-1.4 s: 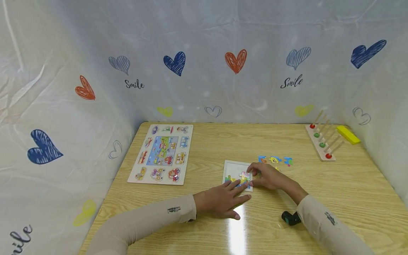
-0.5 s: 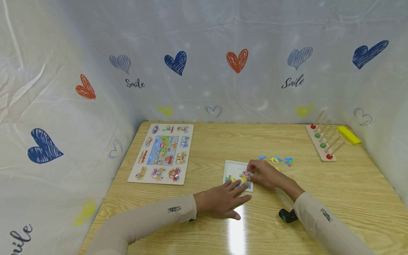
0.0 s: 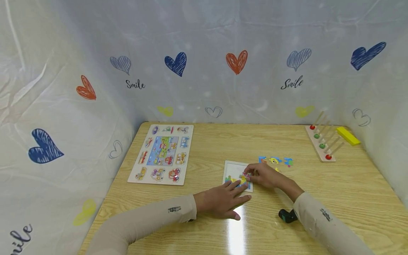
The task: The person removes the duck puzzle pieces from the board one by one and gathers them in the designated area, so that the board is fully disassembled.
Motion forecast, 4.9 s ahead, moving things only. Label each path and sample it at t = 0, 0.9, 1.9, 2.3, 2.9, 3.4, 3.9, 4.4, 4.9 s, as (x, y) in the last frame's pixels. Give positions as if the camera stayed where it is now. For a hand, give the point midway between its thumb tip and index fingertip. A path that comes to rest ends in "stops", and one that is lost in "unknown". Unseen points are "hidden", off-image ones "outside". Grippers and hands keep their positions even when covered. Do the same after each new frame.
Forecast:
pink and yellow jigsaw piece: (245, 176) (250, 173) (267, 168) (278, 171) (286, 172) (290, 174) stops
right hand: (245, 178) (250, 175) (266, 170) (276, 170) (286, 170) (291, 172) (291, 177) stops

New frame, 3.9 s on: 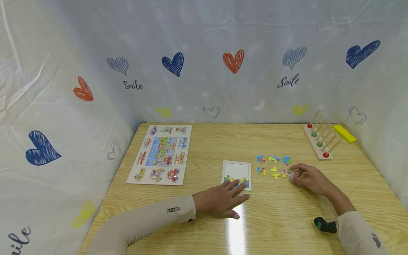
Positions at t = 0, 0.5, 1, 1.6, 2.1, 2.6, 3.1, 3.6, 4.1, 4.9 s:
right hand: (290, 175) (290, 175) (291, 175) (289, 173) (282, 171) (267, 170) (251, 170) (236, 171) (228, 176) (228, 179)

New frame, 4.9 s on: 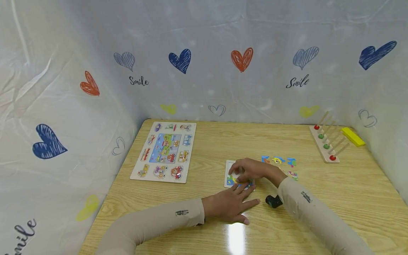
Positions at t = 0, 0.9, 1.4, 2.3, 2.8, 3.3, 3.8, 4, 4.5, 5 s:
blue and green corner jigsaw piece: (230, 181) (230, 182) (230, 181) (231, 181) (231, 180) (230, 180) (230, 176) (233, 171) (245, 169) (259, 173)
right hand: (232, 179) (233, 181) (232, 180) (232, 181) (232, 180) (230, 180) (232, 176) (234, 172) (243, 168) (257, 171)

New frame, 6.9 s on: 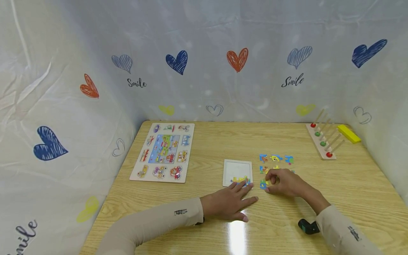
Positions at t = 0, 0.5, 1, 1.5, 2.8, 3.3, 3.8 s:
right hand: (264, 186) (265, 186) (265, 186) (264, 186) (260, 181) (252, 177) (241, 176)

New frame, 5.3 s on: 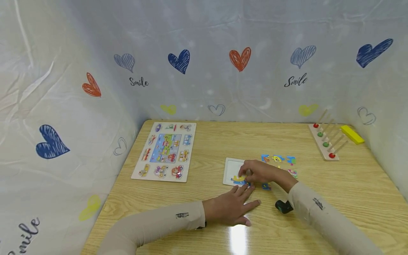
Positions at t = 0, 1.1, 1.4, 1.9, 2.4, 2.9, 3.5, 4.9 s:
yellow and blue edge jigsaw piece: (238, 180) (238, 180) (238, 179) (239, 177) (246, 170) (262, 169) (274, 177) (280, 187)
right hand: (241, 179) (238, 179) (236, 180) (235, 179) (244, 172) (258, 172) (272, 177) (279, 187)

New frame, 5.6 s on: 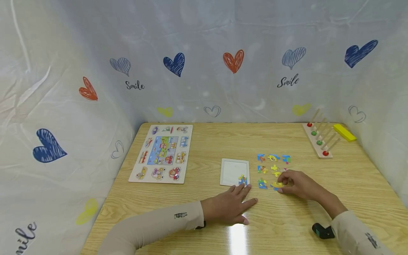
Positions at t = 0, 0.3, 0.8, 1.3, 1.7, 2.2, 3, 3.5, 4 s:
right hand: (277, 188) (277, 188) (276, 186) (271, 183) (264, 182) (249, 180) (239, 181) stops

